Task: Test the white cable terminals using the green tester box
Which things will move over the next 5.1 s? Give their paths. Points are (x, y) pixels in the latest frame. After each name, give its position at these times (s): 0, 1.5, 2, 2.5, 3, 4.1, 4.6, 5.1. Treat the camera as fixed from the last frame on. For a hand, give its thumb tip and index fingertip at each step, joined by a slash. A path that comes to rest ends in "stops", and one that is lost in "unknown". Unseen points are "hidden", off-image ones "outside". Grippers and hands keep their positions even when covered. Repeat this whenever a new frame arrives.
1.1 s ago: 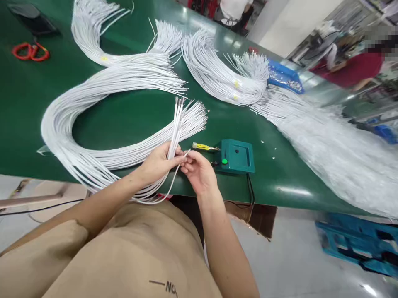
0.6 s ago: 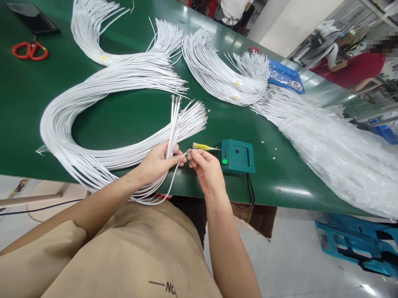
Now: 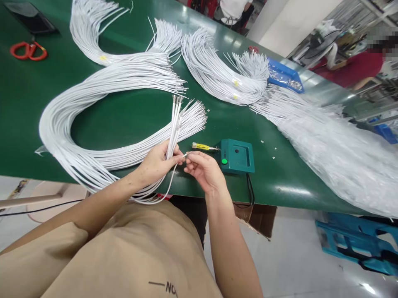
handful of white cables: (171, 149) (183, 143) (179, 143) (178, 147) (180, 154) (169, 152) (178, 148) (183, 142)
left hand: (183, 157)/(179, 156) (195, 149)/(193, 142) (192, 148)/(190, 139) (190, 149)/(190, 148) (192, 159)/(191, 158) (185, 155)/(178, 156) (189, 153)/(193, 145) (196, 148)/(193, 140)
right hand: (188, 155)/(188, 156) (211, 146)/(206, 149) (178, 175)/(178, 180) (181, 177)/(183, 188) (194, 142)/(195, 148) (192, 147)/(186, 149) (193, 149)/(187, 155) (214, 145)/(208, 145)

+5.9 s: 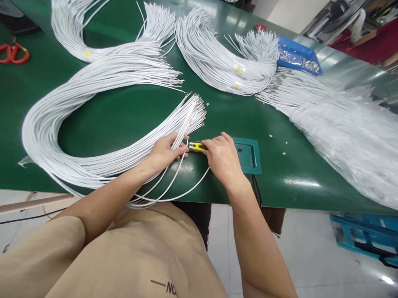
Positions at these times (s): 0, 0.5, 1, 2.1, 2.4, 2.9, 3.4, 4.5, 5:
handful of white cables: (177, 143) (177, 145) (174, 147) (163, 155) (163, 156) (161, 157) (161, 158) (166, 152) (175, 144)
left hand: (190, 149)/(189, 140) (189, 150)/(189, 142) (186, 154)/(184, 149) (181, 167)/(171, 161) (180, 168)/(171, 162) (177, 164)/(172, 160) (176, 163)/(170, 162) (175, 162)/(183, 149) (190, 152)/(188, 140)
right hand: (208, 148)/(202, 147) (205, 145)/(200, 135) (167, 186)/(168, 190) (174, 158)/(182, 154) (201, 143)/(192, 149) (181, 156)/(177, 156) (178, 156)/(179, 155) (181, 156)/(179, 165) (206, 149)/(203, 146)

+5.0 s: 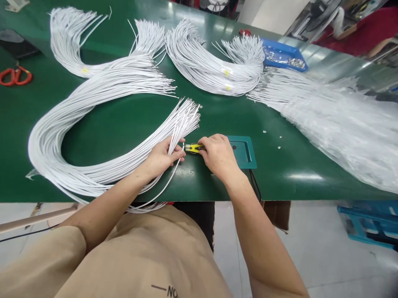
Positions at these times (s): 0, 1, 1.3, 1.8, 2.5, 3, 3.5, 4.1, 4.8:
handful of white cables: (172, 146) (169, 146) (166, 148) (165, 151) (173, 147) (176, 147) (172, 146) (163, 153) (161, 153)
left hand: (187, 152)/(184, 142) (181, 151)/(178, 142) (179, 155)/(177, 145) (178, 157)/(178, 148) (185, 152)/(183, 143) (185, 153)/(185, 144) (184, 153)/(182, 142) (176, 153)/(177, 152) (176, 157)/(171, 154)
right hand: (202, 149)/(199, 146) (197, 145)/(190, 142) (180, 141)/(178, 146) (187, 146)/(184, 147) (201, 146)/(198, 144) (205, 147)/(200, 150) (168, 179)/(168, 184) (158, 228)/(162, 226) (170, 164)/(175, 172)

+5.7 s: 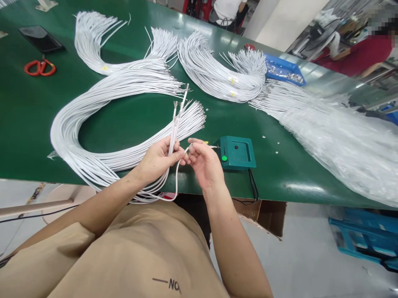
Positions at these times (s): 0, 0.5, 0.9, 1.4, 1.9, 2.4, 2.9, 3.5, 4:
handful of white cables: (172, 147) (171, 147) (172, 148) (180, 148) (183, 141) (183, 142) (183, 143) (179, 144) (181, 153)
left hand: (188, 153)/(177, 151) (186, 152)/(177, 152) (187, 154)/(178, 152) (190, 150)/(195, 142) (194, 145)/(195, 137) (195, 147)/(193, 140) (193, 149)/(191, 142) (189, 144)/(189, 146) (190, 159)/(188, 156)
right hand: (193, 143)/(191, 143) (191, 146)/(189, 147) (197, 140)/(191, 142) (195, 149)/(189, 150) (208, 143)/(205, 143) (209, 145)/(205, 147) (205, 142)/(200, 138) (172, 198)/(170, 203) (200, 137)/(199, 143)

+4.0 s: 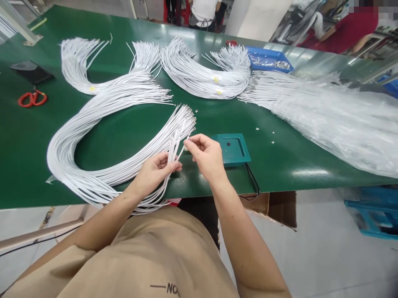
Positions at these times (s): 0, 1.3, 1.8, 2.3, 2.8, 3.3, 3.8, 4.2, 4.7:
handful of white cables: (171, 158) (164, 156) (164, 158) (172, 152) (175, 148) (175, 149) (176, 150) (172, 149) (164, 154)
left hand: (180, 162)/(180, 159) (179, 161)/(171, 161) (178, 160)/(172, 159) (180, 156)/(186, 148) (188, 151)/(186, 141) (187, 152)/(184, 143) (185, 154)/(185, 144) (184, 154)/(181, 142) (178, 155)/(178, 151)
right hand: (185, 140)/(187, 146) (182, 145)/(181, 151) (181, 146)/(179, 148) (186, 153)/(184, 158) (201, 147)/(200, 148) (204, 145)/(200, 149) (203, 145)/(200, 147) (180, 162)/(179, 162) (167, 193)/(167, 196)

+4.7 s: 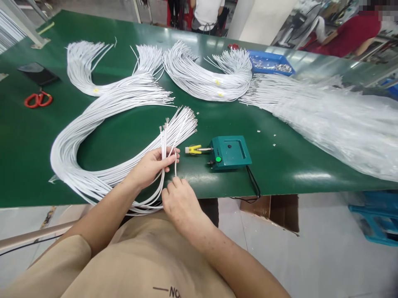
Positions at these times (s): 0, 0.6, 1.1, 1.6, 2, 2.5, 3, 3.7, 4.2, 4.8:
handful of white cables: (164, 156) (160, 159) (165, 161) (167, 160) (172, 153) (173, 147) (175, 150) (167, 151) (166, 164) (158, 159)
left hand: (178, 157)/(179, 153) (174, 163)/(174, 152) (177, 167)/(175, 156) (177, 166)/(179, 154) (180, 160)/(181, 150) (187, 153)/(183, 145) (187, 155)/(184, 147) (178, 150)/(178, 149) (175, 163)/(180, 163) (175, 162)/(167, 160)
right hand: (167, 195)/(167, 198) (185, 161)/(182, 166) (176, 164)/(176, 164) (190, 157)/(186, 157) (186, 153)/(186, 157) (200, 148)/(198, 148) (201, 147)/(196, 145) (169, 202)/(168, 204) (186, 138)/(189, 145) (191, 137)/(186, 142)

